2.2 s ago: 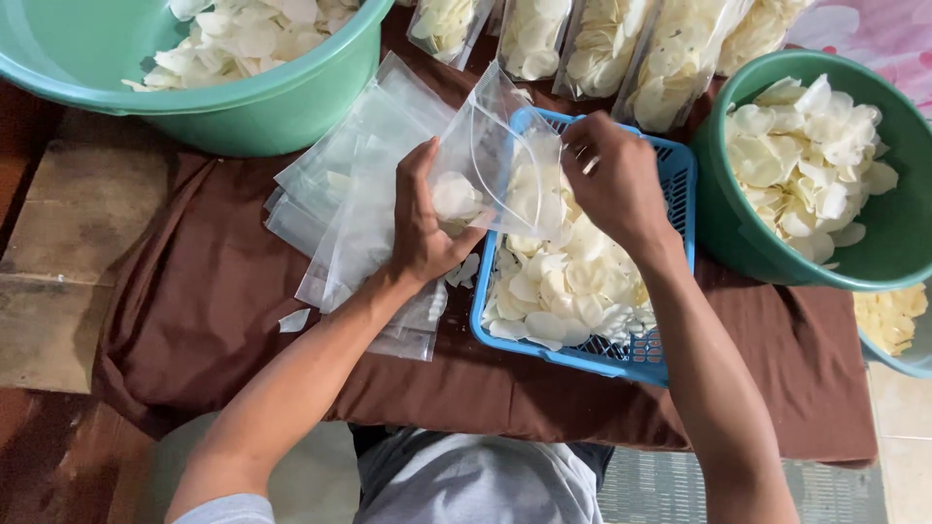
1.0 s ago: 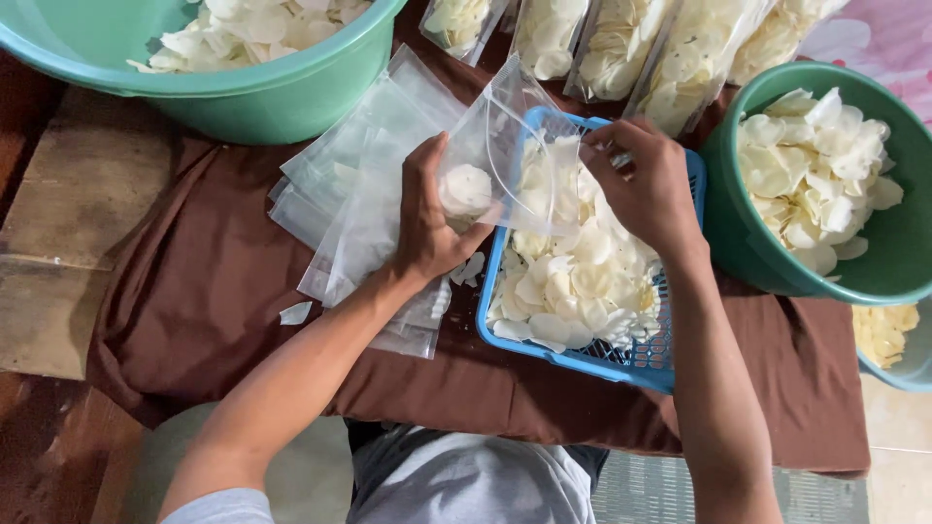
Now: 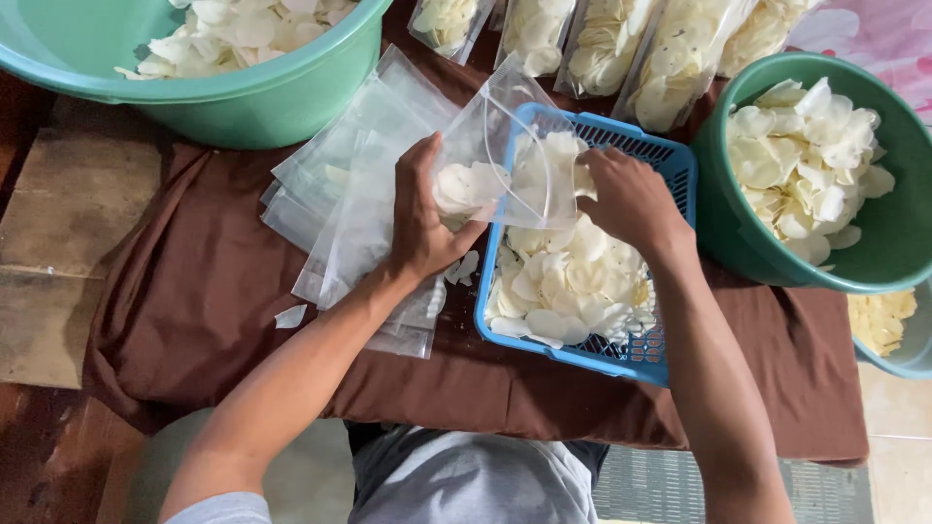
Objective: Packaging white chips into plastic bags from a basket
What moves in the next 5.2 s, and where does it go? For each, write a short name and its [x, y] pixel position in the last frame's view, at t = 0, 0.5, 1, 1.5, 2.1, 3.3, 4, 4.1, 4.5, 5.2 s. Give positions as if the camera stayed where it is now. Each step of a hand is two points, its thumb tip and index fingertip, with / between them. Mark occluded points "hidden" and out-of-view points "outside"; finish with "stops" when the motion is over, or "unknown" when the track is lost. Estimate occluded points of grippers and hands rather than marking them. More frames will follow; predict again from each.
clear plastic bag with chips: [498, 154] [498, 152] [496, 155] [496, 159] [456, 174] [479, 149] [491, 159] [492, 159] [464, 145] [474, 145]
white chip: hidden hidden [581, 141] [551, 155] hidden hidden hidden hidden hidden hidden
left hand: [490, 207]/[442, 137] [493, 205]/[443, 137] [490, 207]/[441, 138] [489, 209]/[444, 140] [477, 230]/[421, 150] [495, 210]/[440, 134] [493, 204]/[443, 136] [495, 204]/[443, 136] [492, 207]/[416, 131] [491, 208]/[423, 130]
right hand: [584, 196]/[585, 158] [568, 169]/[573, 160] [606, 127]/[606, 114] [590, 141]/[599, 122] [602, 139]/[612, 148] [598, 138]/[604, 126] [609, 134]/[619, 135] [593, 139]/[608, 128] [608, 118]/[605, 121] [564, 174]/[567, 171]

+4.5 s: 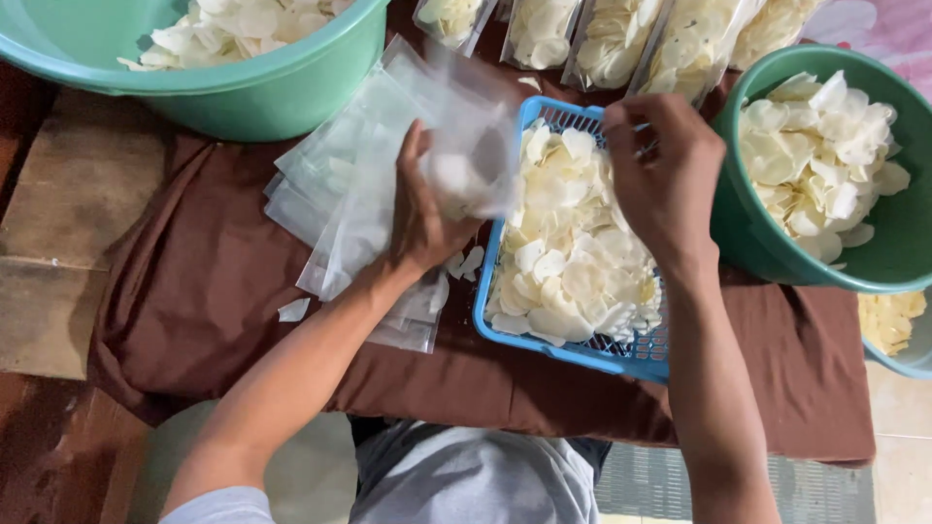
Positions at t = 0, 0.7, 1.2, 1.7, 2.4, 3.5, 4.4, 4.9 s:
clear plastic bag with chips: [469, 143] [479, 142] [484, 143] [496, 159] [480, 153] [487, 142] [488, 146] [506, 166]
yellowish chip: hidden hidden [553, 201] [580, 137] [462, 188] hidden hidden hidden
left hand: [497, 205]/[421, 127] [496, 206]/[427, 126] [498, 206]/[434, 128] [495, 206]/[445, 133] [494, 205]/[430, 131] [501, 202]/[443, 127] [499, 208]/[445, 130] [501, 207]/[452, 133]
right hand: [617, 117]/[614, 120] [570, 172]/[573, 169] [544, 200]/[547, 196] [591, 171]/[598, 181] [617, 144]/[592, 124] [577, 176]/[567, 163] [556, 167]/[568, 172] [577, 183]/[595, 185]

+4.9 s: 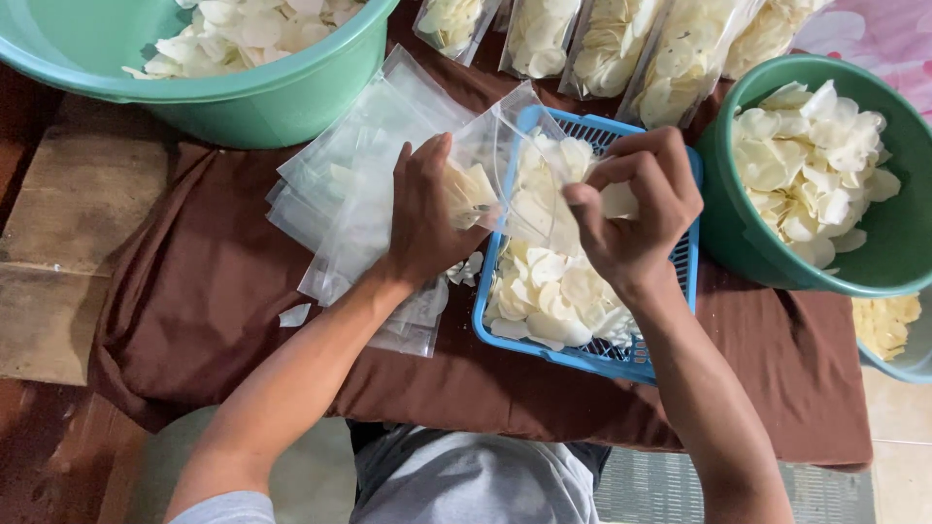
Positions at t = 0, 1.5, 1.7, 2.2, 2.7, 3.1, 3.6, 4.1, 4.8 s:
clear plastic bag with chips: [504, 169] [494, 149] [496, 149] [496, 152] [505, 160] [504, 163] [502, 162] [496, 147] [498, 150]
small bunch of white chips: hidden hidden hidden [593, 164] [599, 166] [587, 167] [478, 185] hidden hidden
right hand: [573, 184]/[591, 187] [588, 165]/[577, 136] [571, 175]/[561, 168] [584, 153]/[586, 156] [598, 146]/[591, 145] [577, 155]/[581, 161] [592, 164]/[580, 96] [570, 195]/[573, 188] [588, 174]/[583, 162]

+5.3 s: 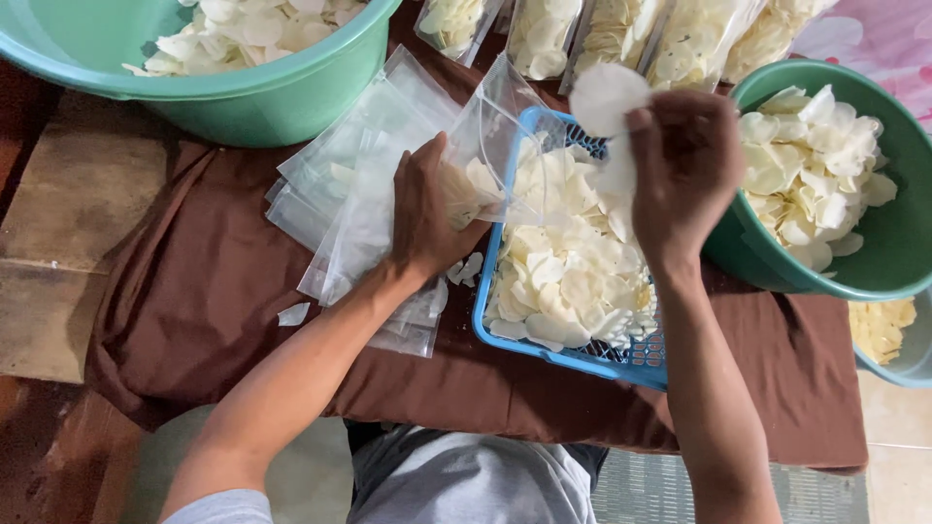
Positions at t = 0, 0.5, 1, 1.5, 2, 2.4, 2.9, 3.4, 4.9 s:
clear plastic bag with chips: [495, 151] [500, 154] [504, 166] [492, 150] [496, 147] [497, 148] [497, 149] [505, 164] [477, 140]
small bunch of white chips: [610, 116] [605, 192] [600, 159] [478, 181] hidden hidden hidden hidden hidden
white chip: hidden hidden hidden hidden hidden [571, 156] [580, 137] [581, 141] [473, 168]
right hand: [632, 117]/[656, 111] [610, 149]/[634, 156] [591, 101]/[606, 114] [624, 118]/[631, 122] [584, 165]/[579, 160] [576, 171]/[581, 153] [576, 158]/[591, 124] [600, 138]/[639, 147] [605, 223]/[617, 187]

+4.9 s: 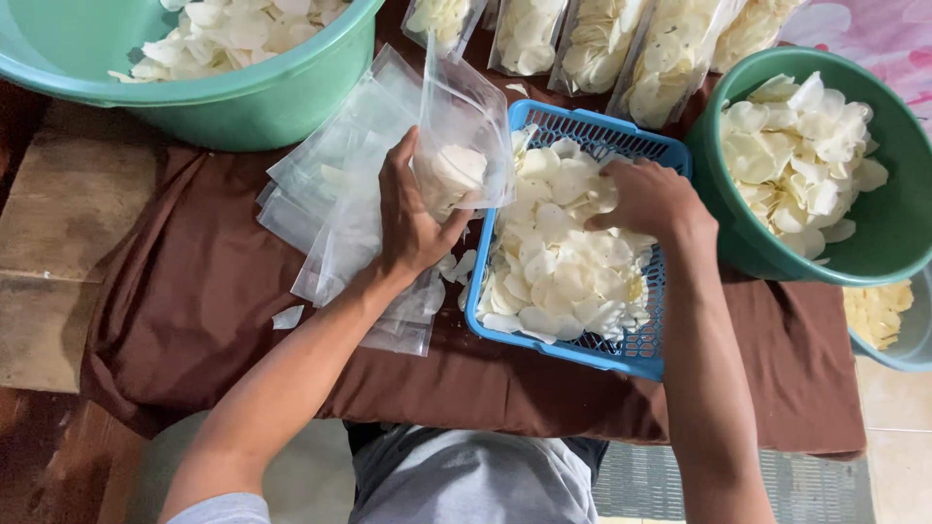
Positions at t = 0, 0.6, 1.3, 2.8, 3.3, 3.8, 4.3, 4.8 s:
clear plastic bag with chips: [463, 138] [466, 137] [470, 141] [453, 161] [481, 167] stops
round white chip: hidden hidden hidden hidden [575, 122] [468, 183] hidden hidden
pair of white chips: hidden hidden hidden hidden hidden hidden [596, 163] [582, 113]
left hand: [477, 195]/[416, 129] [478, 196]/[420, 132] [477, 199]/[422, 134] [479, 222]/[408, 131] [486, 205]/[429, 140] [486, 208]/[430, 136] [483, 205]/[428, 135] [491, 207]/[427, 141]
right hand: [596, 216]/[607, 180] [572, 189]/[567, 162] [572, 166]/[564, 165] [575, 171]/[573, 148] [585, 148]/[611, 136] [588, 139]/[582, 130] [577, 161]/[584, 156] [603, 114]/[623, 105]

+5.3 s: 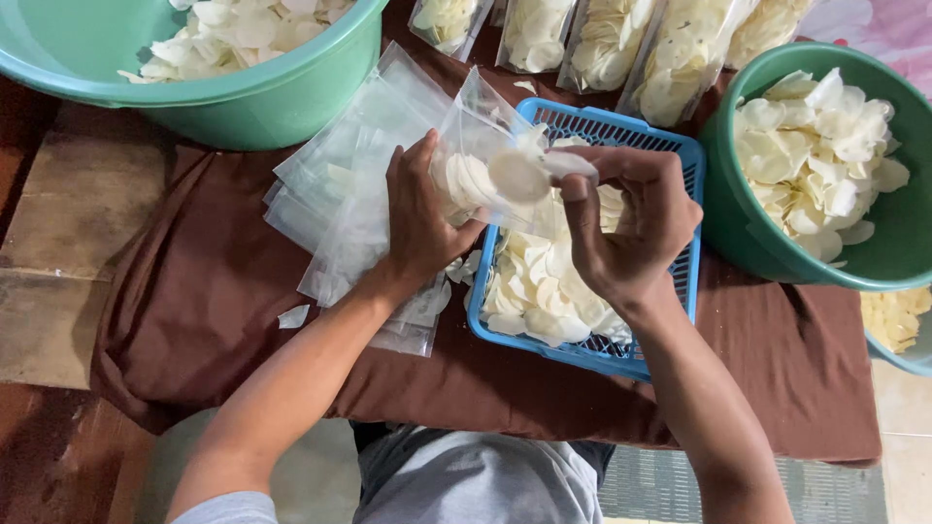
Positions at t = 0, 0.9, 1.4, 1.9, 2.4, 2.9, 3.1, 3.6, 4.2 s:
clear plastic bag with chips: [488, 160] [408, 188] [476, 144] [478, 144] [479, 148] [476, 146] [477, 151] stops
pair of white chips: [539, 172] [420, 193] hidden hidden hidden hidden hidden hidden hidden
left hand: [486, 205]/[434, 138] [484, 193]/[408, 123] [496, 202]/[428, 122] [494, 201]/[432, 124] stops
right hand: [571, 174]/[604, 167] [631, 102]/[611, 100] [629, 202]/[643, 170] [573, 200]/[574, 171] [593, 300]/[592, 204] [586, 142]/[575, 122] [570, 149]/[580, 149] [586, 157]/[579, 134] [558, 159]/[569, 159]

